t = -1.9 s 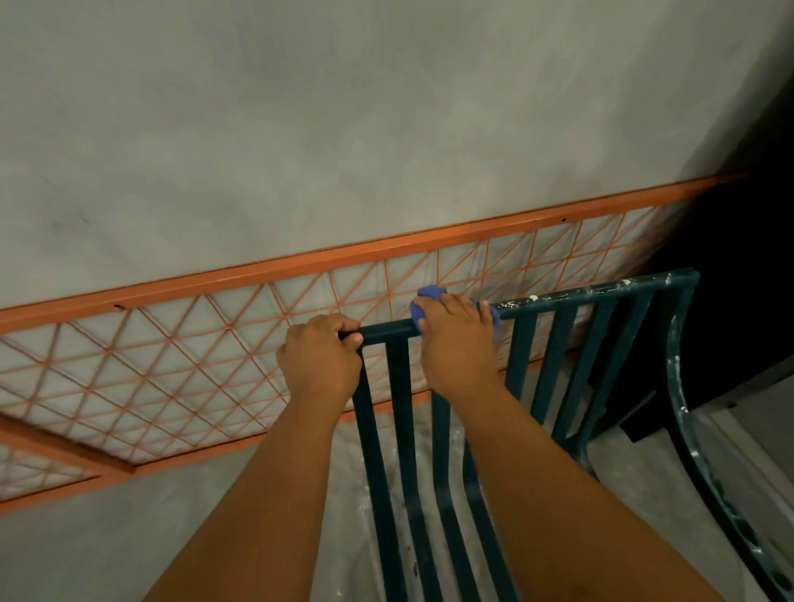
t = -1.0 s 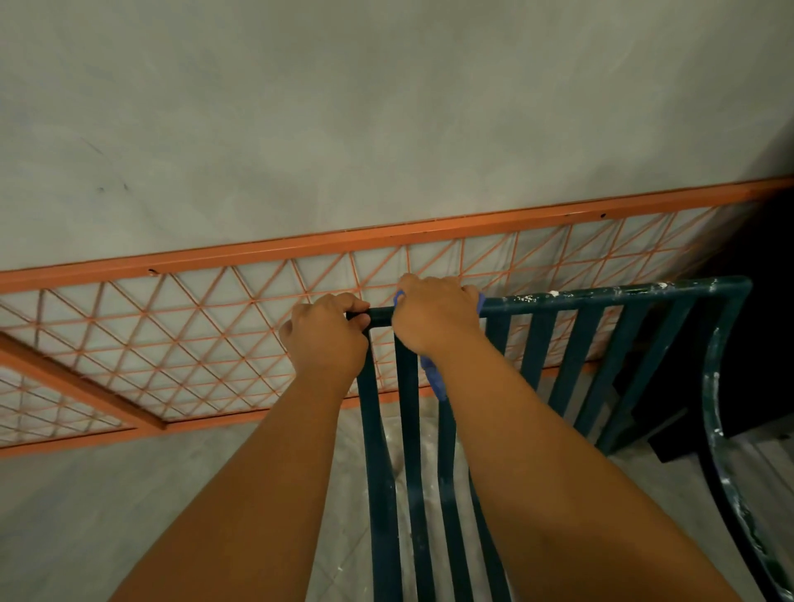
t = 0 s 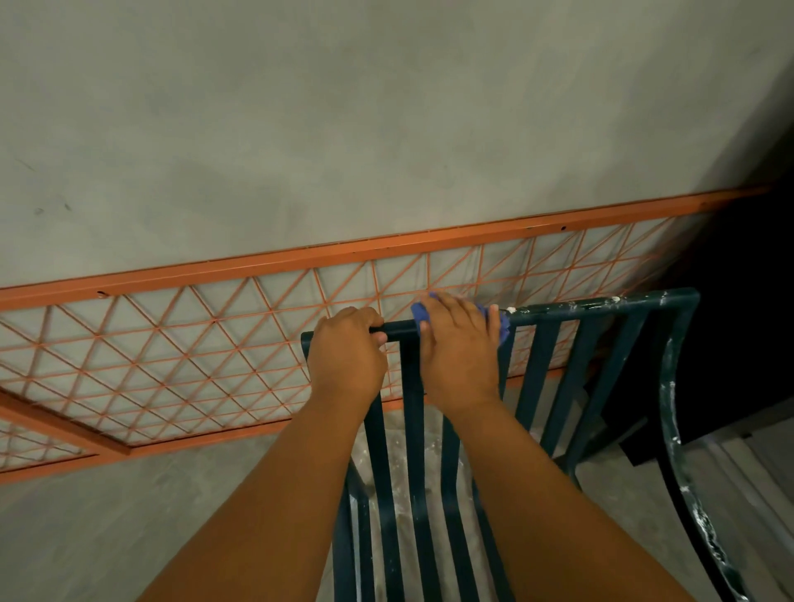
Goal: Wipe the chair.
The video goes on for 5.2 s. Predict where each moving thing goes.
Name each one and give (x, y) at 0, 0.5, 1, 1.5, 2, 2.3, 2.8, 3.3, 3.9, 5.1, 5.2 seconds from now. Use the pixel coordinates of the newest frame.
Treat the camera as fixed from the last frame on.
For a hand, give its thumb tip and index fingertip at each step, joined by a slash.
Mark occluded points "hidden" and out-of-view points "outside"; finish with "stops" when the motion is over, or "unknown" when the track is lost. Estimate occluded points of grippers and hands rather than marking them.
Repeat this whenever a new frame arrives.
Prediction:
blue cleaning cloth: (459, 320) (447, 341) (446, 342) (435, 319) (418, 325) (457, 336) (479, 360) (558, 300) (516, 316) (547, 322) (564, 318)
left hand: (377, 330)/(380, 318) (377, 330)/(380, 316) (377, 328)/(380, 315) (378, 328)/(382, 320) (381, 328)/(385, 326) (377, 327)/(379, 316) (431, 327)/(431, 305) (486, 306)/(484, 311) (474, 279)/(473, 262) (498, 310)/(489, 275) (509, 309)/(499, 273)
right hand: (427, 322)/(426, 298) (410, 299)/(424, 310) (404, 306)/(426, 315) (402, 325)/(402, 315) (395, 342)/(391, 318) (427, 308)/(430, 307) (510, 324)/(506, 300) (534, 304)/(532, 284) (506, 339)/(494, 308) (548, 331)/(537, 299) (556, 315)/(550, 291)

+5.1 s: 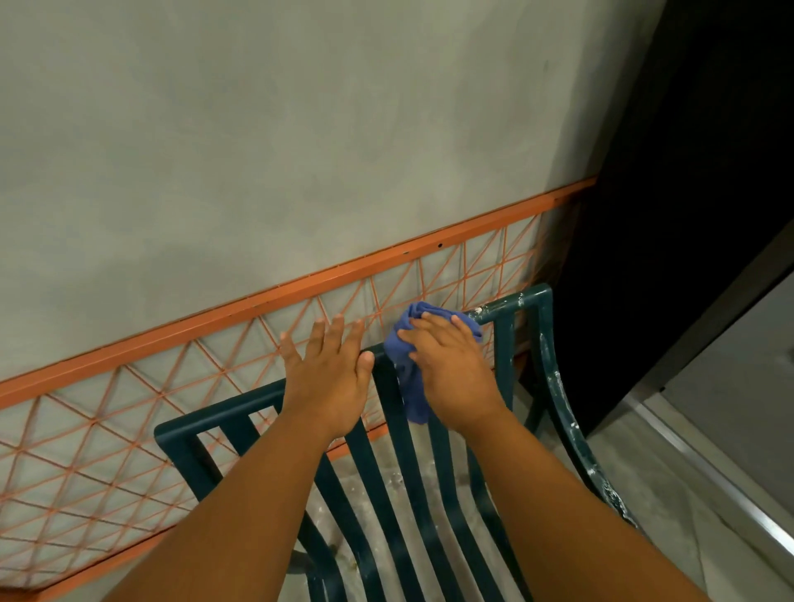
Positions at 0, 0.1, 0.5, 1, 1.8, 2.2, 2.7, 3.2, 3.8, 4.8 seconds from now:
blue cleaning cloth: (419, 348) (434, 340) (468, 330) (481, 326) (495, 325) (495, 340) (470, 338) (489, 342) (489, 335) (535, 323)
left hand: (365, 348)/(356, 313) (376, 345)/(364, 310) (413, 360)/(406, 307) (416, 353)/(406, 307) (431, 330)/(418, 307) (442, 322)/(433, 311) (439, 322)/(428, 322) (443, 320)/(432, 321) stops
right hand: (421, 356)/(406, 327) (425, 339)/(418, 316) (484, 298)/(483, 273) (460, 311)/(455, 296) (470, 306)/(466, 303) (470, 295)/(475, 300) (447, 309)/(453, 315) (479, 300)/(480, 300) (458, 297)/(480, 311) (581, 292)/(568, 285)

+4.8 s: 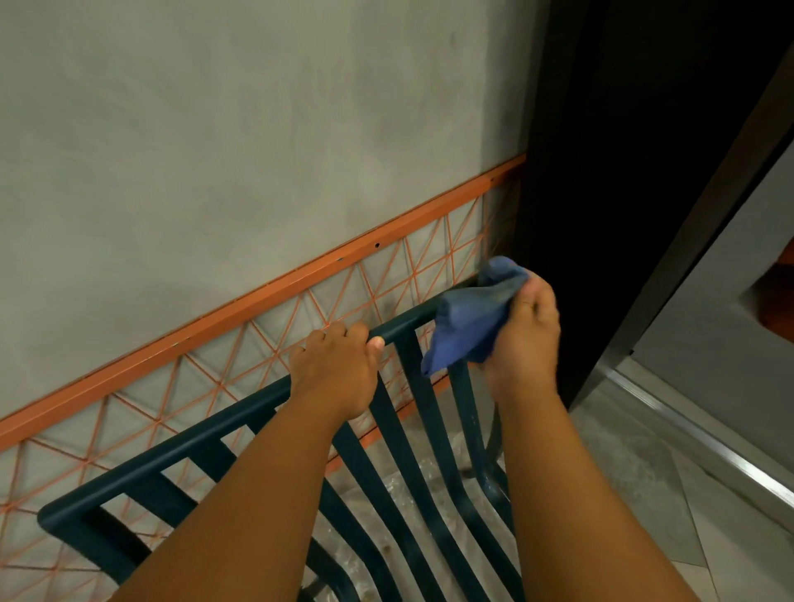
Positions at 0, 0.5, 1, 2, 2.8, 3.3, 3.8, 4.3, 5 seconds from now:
blue cleaning cloth: (473, 318) (468, 314) (464, 312) (487, 326) (484, 354) (489, 358) (485, 351) (469, 305) (494, 357)
left hand: (377, 330)/(365, 333) (435, 308)/(440, 289) (432, 308)/(436, 295) stops

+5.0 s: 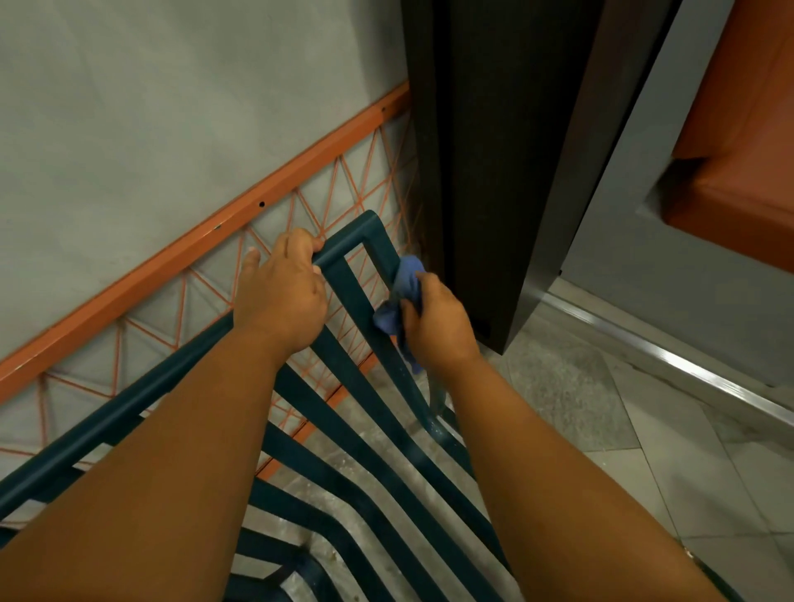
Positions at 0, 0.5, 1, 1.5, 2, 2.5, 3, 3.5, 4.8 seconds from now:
blue cleaning cloth: (402, 304) (405, 328) (434, 366) (429, 355) (432, 362) (468, 397) (485, 363) (491, 372) (505, 434)
left hand: (310, 266)/(314, 247) (310, 268)/(313, 246) (309, 267)/(312, 245) (309, 269)/(312, 246) (309, 269)/(311, 247) (310, 268)/(312, 244) (311, 266)/(312, 244) (426, 350)/(441, 294) (427, 393)/(462, 333)
right hand: (407, 294)/(410, 278) (404, 315)/(425, 285) (428, 346)/(452, 332) (427, 353)/(443, 314) (432, 360)/(451, 323) (462, 394)/(487, 354) (456, 399)/(459, 342) (487, 382)/(493, 339) (510, 417)/(521, 402)

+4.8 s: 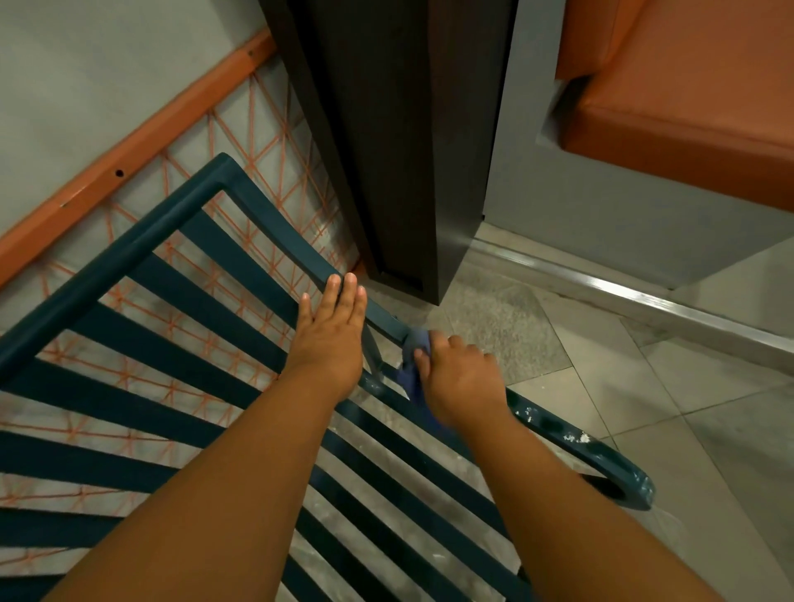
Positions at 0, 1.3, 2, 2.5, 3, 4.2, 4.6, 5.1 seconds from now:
blue cleaning cloth: (419, 367) (466, 365) (472, 381) (498, 418) (511, 437) (559, 433) (633, 489) (590, 458)
left hand: (333, 342)/(359, 275) (342, 342)/(359, 278) (401, 395)/(423, 326) (396, 398)/(423, 325) (394, 404)/(425, 328) (395, 402)/(426, 330) (443, 409)/(461, 336) (540, 416)/(539, 371)
right hand: (419, 350)/(433, 335) (467, 413)/(443, 353) (433, 380)/(448, 329) (478, 354)/(483, 385) (499, 368)/(513, 403) (524, 398)/(540, 403) (648, 458)/(637, 452) (598, 425)/(587, 440)

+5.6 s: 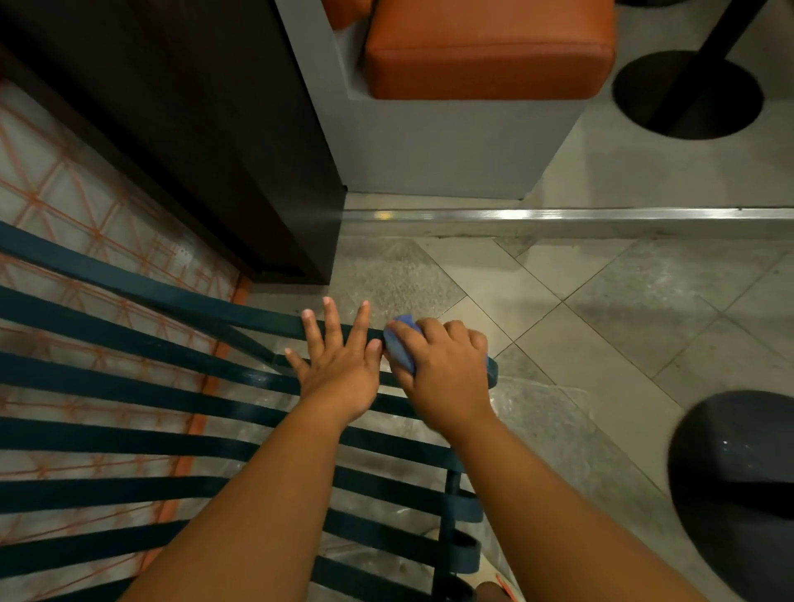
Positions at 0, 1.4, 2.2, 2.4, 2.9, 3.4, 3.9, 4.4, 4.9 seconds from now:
blue cleaning cloth: (412, 345) (452, 340) (482, 389) (479, 390) (469, 394) (471, 395) (468, 400) (523, 403) (416, 401)
left hand: (375, 337)/(364, 297) (397, 335)/(393, 299) (431, 340)/(438, 323) (429, 339)/(437, 324) (430, 341)/(438, 324) (429, 341)/(439, 323) (428, 341)/(439, 324) (429, 339)/(437, 317) (377, 403)/(355, 359)
right hand: (392, 359)/(397, 327) (413, 364)/(419, 327) (507, 379)/(489, 371) (508, 374)/(486, 364) (489, 360)/(469, 369) (471, 365)/(465, 380) (473, 373)/(464, 387) (556, 394)/(539, 396) (378, 432)/(386, 398)

